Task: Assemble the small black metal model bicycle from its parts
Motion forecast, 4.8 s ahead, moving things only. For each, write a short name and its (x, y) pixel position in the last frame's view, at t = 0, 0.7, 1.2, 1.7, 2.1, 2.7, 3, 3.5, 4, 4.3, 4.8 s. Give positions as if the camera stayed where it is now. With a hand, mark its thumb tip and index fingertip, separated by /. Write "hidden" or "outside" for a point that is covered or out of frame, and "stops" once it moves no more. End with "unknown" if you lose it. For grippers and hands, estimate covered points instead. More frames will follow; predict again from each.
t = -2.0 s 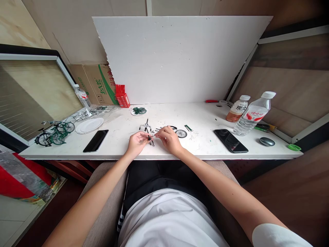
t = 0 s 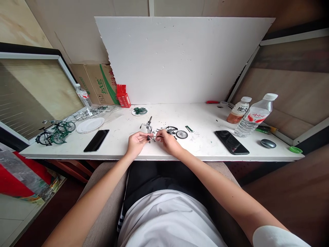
right hand: (162, 140)/(157, 136) (158, 137)/(158, 138) (158, 138)/(159, 137) (158, 137)/(159, 138) (157, 138)/(158, 137) (157, 139)/(158, 140) (156, 139)/(158, 140) (156, 140)/(158, 140) (154, 136)/(157, 141) (155, 139)/(156, 142) (155, 140)/(155, 145)

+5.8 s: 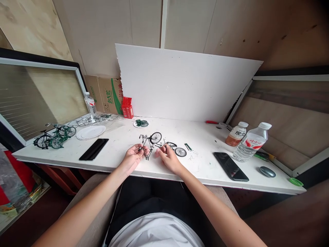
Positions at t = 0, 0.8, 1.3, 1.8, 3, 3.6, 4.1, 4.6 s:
black model bicycle frame with front wheel: (149, 144) (153, 144) (153, 145) (153, 145) (149, 146) (147, 147) (147, 146) (141, 147)
left hand: (145, 151)/(142, 147) (147, 151)/(146, 145) (149, 150)/(150, 145) (149, 149)/(151, 145) (154, 155)/(149, 154) (154, 156)/(147, 154) (154, 156)/(153, 149) (152, 152)/(153, 148)

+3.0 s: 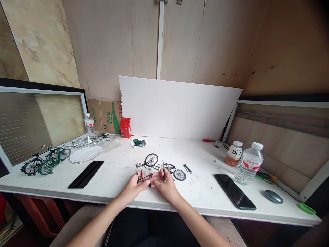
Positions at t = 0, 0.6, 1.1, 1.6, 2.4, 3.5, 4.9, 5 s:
black model bicycle frame with front wheel: (146, 169) (144, 170) (143, 169) (137, 170) (135, 170) (136, 169) (138, 173) (137, 174)
small screwdriver: (163, 170) (163, 171) (162, 170) (159, 171) (153, 172) (154, 173) stops
left hand: (150, 180)/(145, 178) (151, 181)/(143, 178) (151, 181)/(150, 172) (149, 176)/(149, 171) (150, 177)/(149, 174) (147, 176)/(146, 169) (148, 178)/(149, 171) (148, 178)/(149, 172)

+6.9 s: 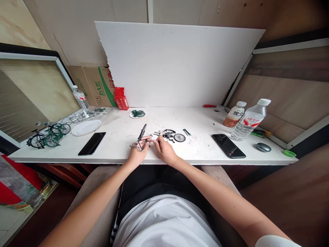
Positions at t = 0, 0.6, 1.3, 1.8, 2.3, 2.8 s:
black model bicycle frame with front wheel: (140, 140) (140, 138) (153, 133) (155, 135) (154, 134) (152, 125)
small screwdriver: (155, 140) (160, 135) (165, 131) (167, 130) (166, 129) (163, 120)
left hand: (150, 142)/(151, 138) (148, 137)/(148, 139) (151, 143)/(151, 139) (104, 137)/(105, 133) (103, 137)/(105, 134) (104, 137)/(99, 144)
right hand: (155, 141)/(157, 144) (159, 135)/(158, 145) (155, 135)/(164, 139) (156, 135)/(166, 140) (154, 134)/(165, 139) (152, 124)/(162, 130)

